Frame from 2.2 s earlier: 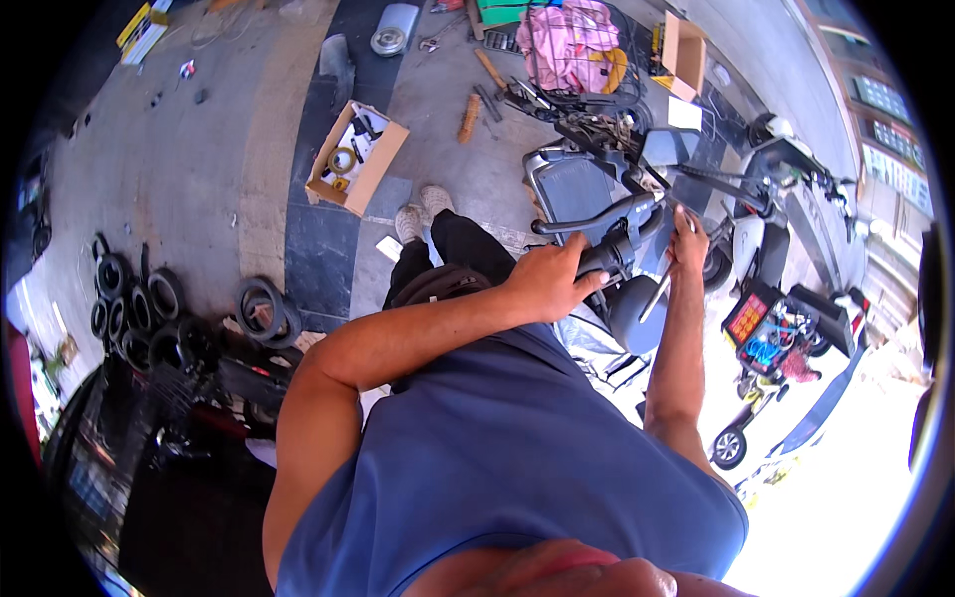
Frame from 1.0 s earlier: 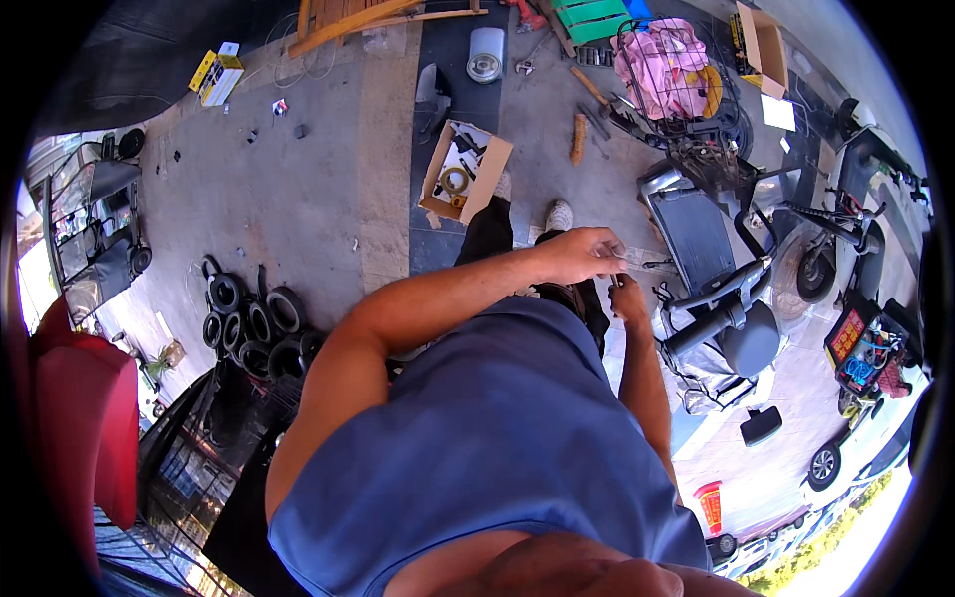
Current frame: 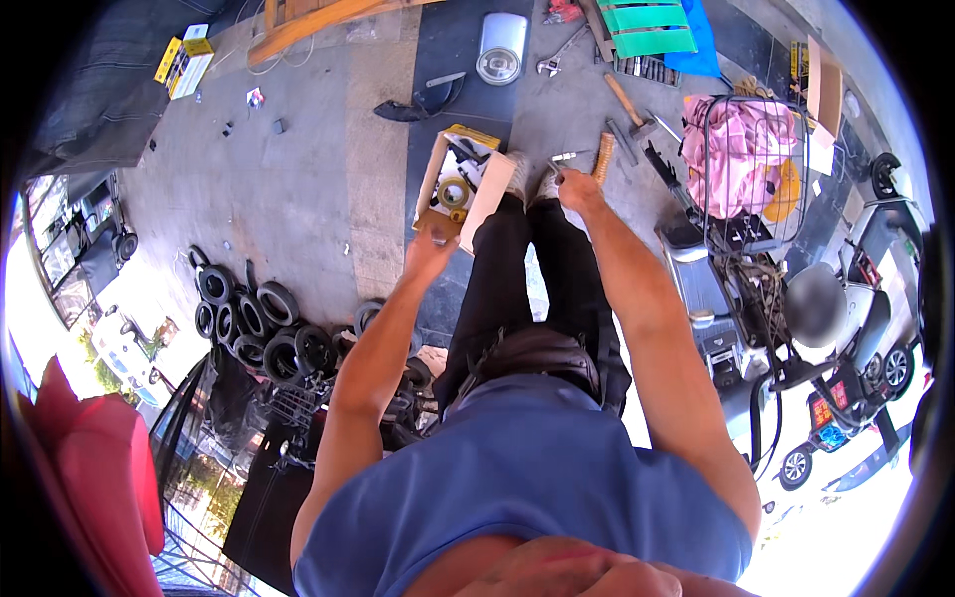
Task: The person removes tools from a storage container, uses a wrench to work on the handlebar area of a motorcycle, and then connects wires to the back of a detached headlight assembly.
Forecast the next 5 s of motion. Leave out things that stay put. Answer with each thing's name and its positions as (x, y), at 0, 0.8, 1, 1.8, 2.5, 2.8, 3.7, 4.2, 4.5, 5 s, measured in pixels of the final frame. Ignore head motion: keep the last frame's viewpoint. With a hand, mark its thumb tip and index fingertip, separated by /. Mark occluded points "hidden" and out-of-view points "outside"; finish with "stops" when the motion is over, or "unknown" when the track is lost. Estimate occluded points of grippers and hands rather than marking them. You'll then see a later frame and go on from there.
L-shaped metal socket wrench: (555, 169) (538, 128) (540, 128) (554, 149) hidden hidden hidden hidden hidden hidden
silver headlight panel assembly: (501, 48) (501, 48) (505, 41) (501, 39) (506, 38) (541, 81) (761, 230) (755, 215) (772, 210) (775, 197)
left hand: (455, 239)/(437, 227) (511, 89)/(506, 49) (506, 84)/(506, 46) (513, 69)/(499, 33) (435, 52)/(471, 29) (421, 37)/(488, 9) (754, 219)/(818, 201) (764, 228)/(822, 219) (769, 209)/(821, 205) (746, 173)/(786, 163)
right hand: (566, 184)/(559, 180) (548, 157)/(543, 150) (549, 167)/(544, 157) (567, 151)/(573, 140) (583, 133)/(610, 111) (580, 157)/(593, 148) (703, 282)/(721, 290) (732, 280)/(745, 272) (713, 258)/(744, 259) (738, 265)/(751, 271)

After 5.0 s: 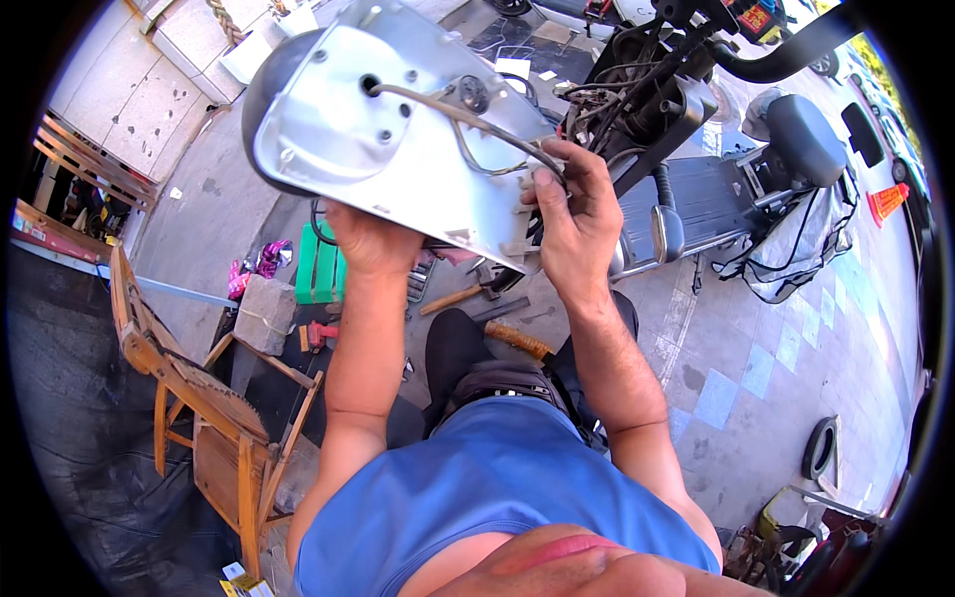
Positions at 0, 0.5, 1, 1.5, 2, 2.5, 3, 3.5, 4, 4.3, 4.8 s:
silver headlight panel assembly: (395, 131) (410, 147) (392, 155) (416, 179) (407, 175) (418, 202) stops
left hand: (322, 199)/(356, 125) (276, 214)/(268, 173) (557, 77)/(569, 52) (577, 110)/(599, 86) (585, 71)/(591, 75) (561, 92)/(574, 94) (557, 100)/(565, 93) (548, 103)/(559, 91) (541, 118)/(545, 106) (545, 109)/(546, 100) (541, 116)/(554, 105)
right hand: (541, 173)/(548, 145) (501, 161)/(505, 122) (480, 171)/(480, 135) (483, 185)/(483, 149) (544, 148)/(564, 117) (543, 152)/(565, 124) (537, 131)/(563, 113) (527, 125)/(557, 120) (515, 128)/(547, 117) (521, 139)/(547, 117) (525, 141)/(555, 114)

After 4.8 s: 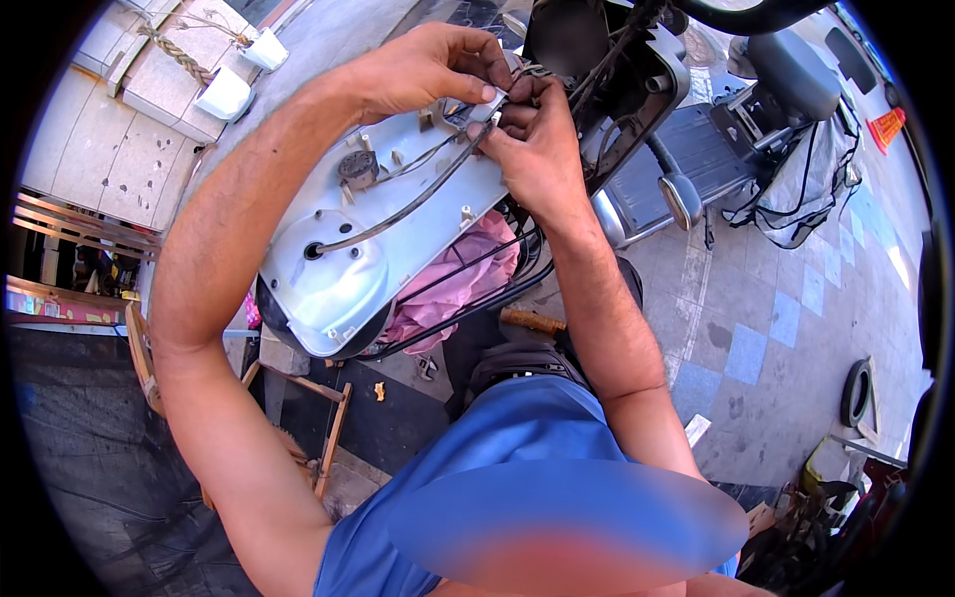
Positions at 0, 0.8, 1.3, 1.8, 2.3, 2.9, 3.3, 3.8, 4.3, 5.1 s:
left hand: (490, 102)/(503, 85) (475, 105)/(502, 57) (479, 107)/(503, 62) (474, 110)/(505, 71) (470, 114)/(491, 83) (466, 120)/(493, 82) (463, 126)/(493, 81) (462, 127)/(485, 85) (451, 110)/(469, 81) (456, 105)/(445, 123)
right hand: (481, 130)/(509, 95) (477, 136)/(505, 104) (475, 136)/(504, 96) (473, 136)/(500, 96) (478, 132)/(498, 95) (479, 122)/(500, 102) (482, 118)/(503, 94) (480, 116)/(501, 100) (481, 120)/(487, 84) (463, 122)/(476, 98)

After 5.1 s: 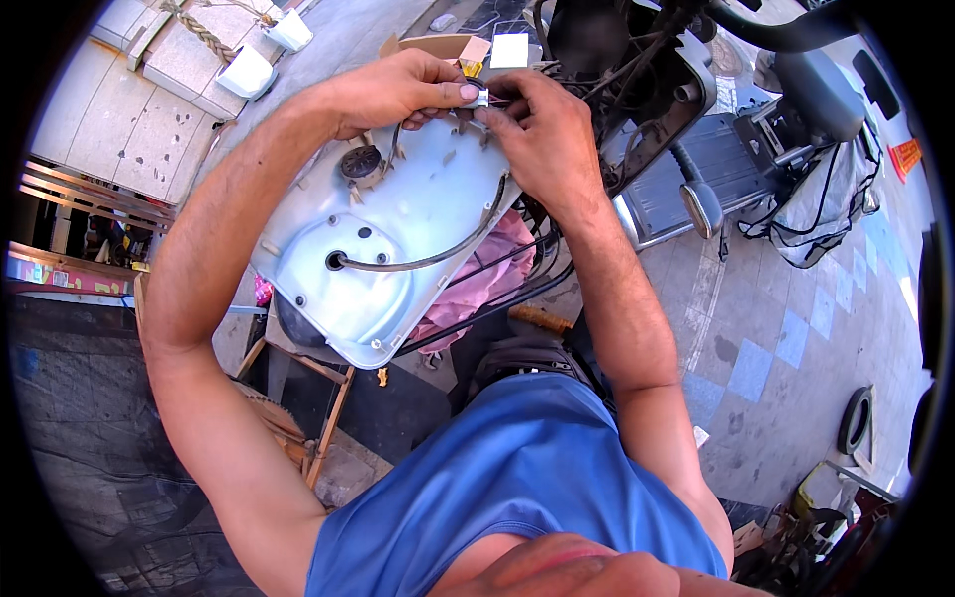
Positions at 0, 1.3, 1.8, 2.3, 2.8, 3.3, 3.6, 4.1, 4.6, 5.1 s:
left hand: (478, 98)/(465, 115) (508, 272)/(467, 225) (490, 147)/(488, 144) (480, 100)/(476, 92) (470, 99)/(458, 84) (466, 99)/(455, 86) (466, 101)/(451, 90) (464, 102)/(451, 92) (304, 165)/(276, 87) (383, 354)/(252, 257)
right hand: (484, 116)/(498, 92) (518, 93)/(549, 64) (522, 72)/(531, 54) (499, 88)/(502, 70) (498, 87)/(501, 64) (498, 87)/(504, 61) (495, 88)/(502, 61) (490, 97)/(500, 67) (502, 91)/(512, 66) (548, 153)/(601, 92)

